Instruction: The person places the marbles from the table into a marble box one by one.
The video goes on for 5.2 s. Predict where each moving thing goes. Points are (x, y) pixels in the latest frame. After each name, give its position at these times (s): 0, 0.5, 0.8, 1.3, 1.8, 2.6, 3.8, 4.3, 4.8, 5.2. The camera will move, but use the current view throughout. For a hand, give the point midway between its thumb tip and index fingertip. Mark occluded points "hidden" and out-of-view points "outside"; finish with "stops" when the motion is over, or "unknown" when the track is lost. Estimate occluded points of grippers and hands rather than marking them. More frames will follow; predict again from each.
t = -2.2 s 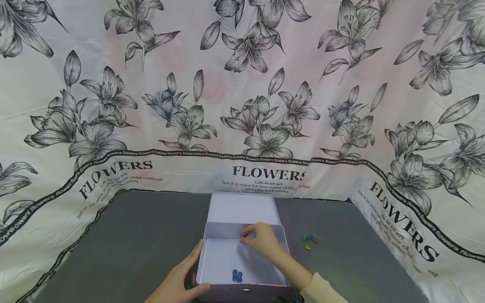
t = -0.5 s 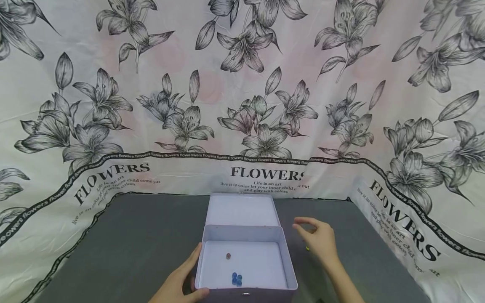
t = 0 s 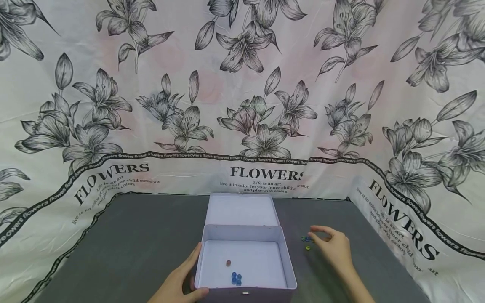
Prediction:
yellow glass marble: (308, 248) (308, 248) (307, 246) (307, 246) (306, 238) (295, 218) (246, 217) (243, 227) (238, 249) (239, 256)
right hand: (312, 230) (310, 243) (310, 246) (310, 246) (308, 238) (298, 218) (251, 217) (247, 227) (244, 248) (247, 250)

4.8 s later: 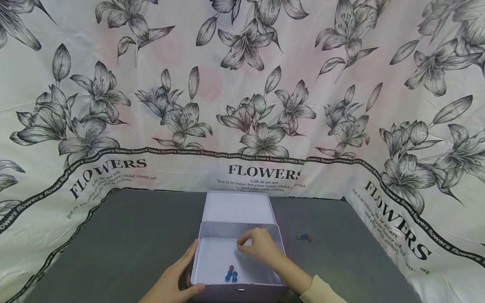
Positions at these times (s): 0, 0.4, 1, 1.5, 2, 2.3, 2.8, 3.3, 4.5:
yellow glass marble: (239, 246) (241, 254) (234, 276) stops
right hand: (241, 245) (244, 247) (247, 229) (263, 223) (294, 223) (308, 224) (313, 231) (313, 236) (313, 232)

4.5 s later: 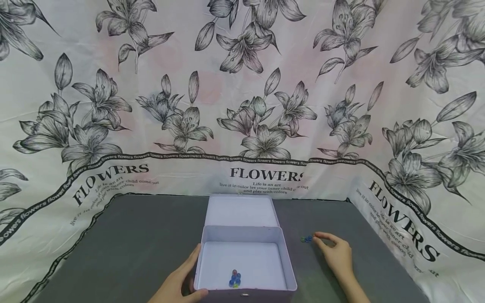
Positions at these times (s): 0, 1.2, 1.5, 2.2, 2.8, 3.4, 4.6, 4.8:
red glass marble: (314, 237) (288, 226) (271, 225) (248, 218) (242, 231) (242, 252) (241, 282) (241, 282)
right hand: (317, 234) (290, 225) (275, 224) (251, 217) (245, 231) (247, 252) (265, 223) (275, 222)

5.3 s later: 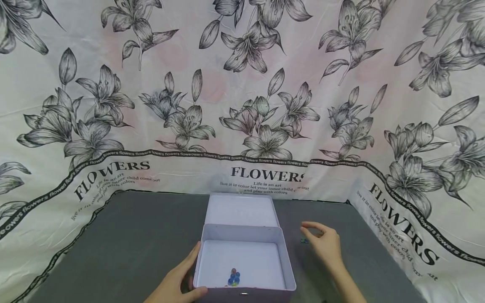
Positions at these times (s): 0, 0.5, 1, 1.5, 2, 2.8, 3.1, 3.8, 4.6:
blue glass marble: (307, 240) (307, 240) (307, 240) (307, 240) (307, 238) (309, 230) (311, 222) (288, 224) (251, 219)
right hand: (304, 225) (313, 232) (312, 239) (310, 240) (310, 238) (312, 230) (313, 223) (291, 222) (257, 217)

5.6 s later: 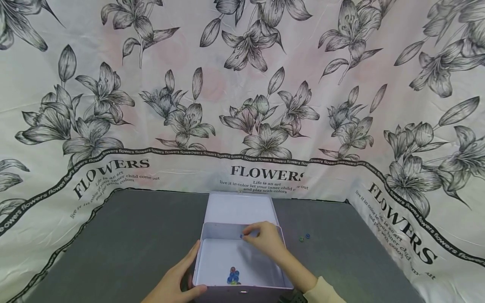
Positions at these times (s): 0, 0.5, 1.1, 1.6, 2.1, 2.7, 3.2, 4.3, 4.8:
blue glass marble: (242, 236) (243, 249) (244, 283) stops
right hand: (246, 235) (247, 246) (248, 233) (258, 221) (280, 221) (311, 228) (312, 234) (307, 230) (307, 230)

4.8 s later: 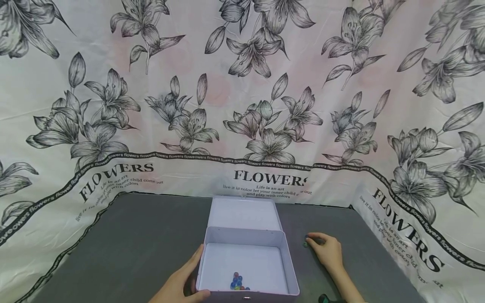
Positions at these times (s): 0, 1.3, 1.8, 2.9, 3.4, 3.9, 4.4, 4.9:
blue glass marble: (307, 237) (293, 224) (267, 222) (248, 240) (248, 260) (231, 278) stops
right hand: (310, 235) (295, 224) (270, 223) (248, 240) (250, 260) (249, 247) (255, 233) (276, 230)

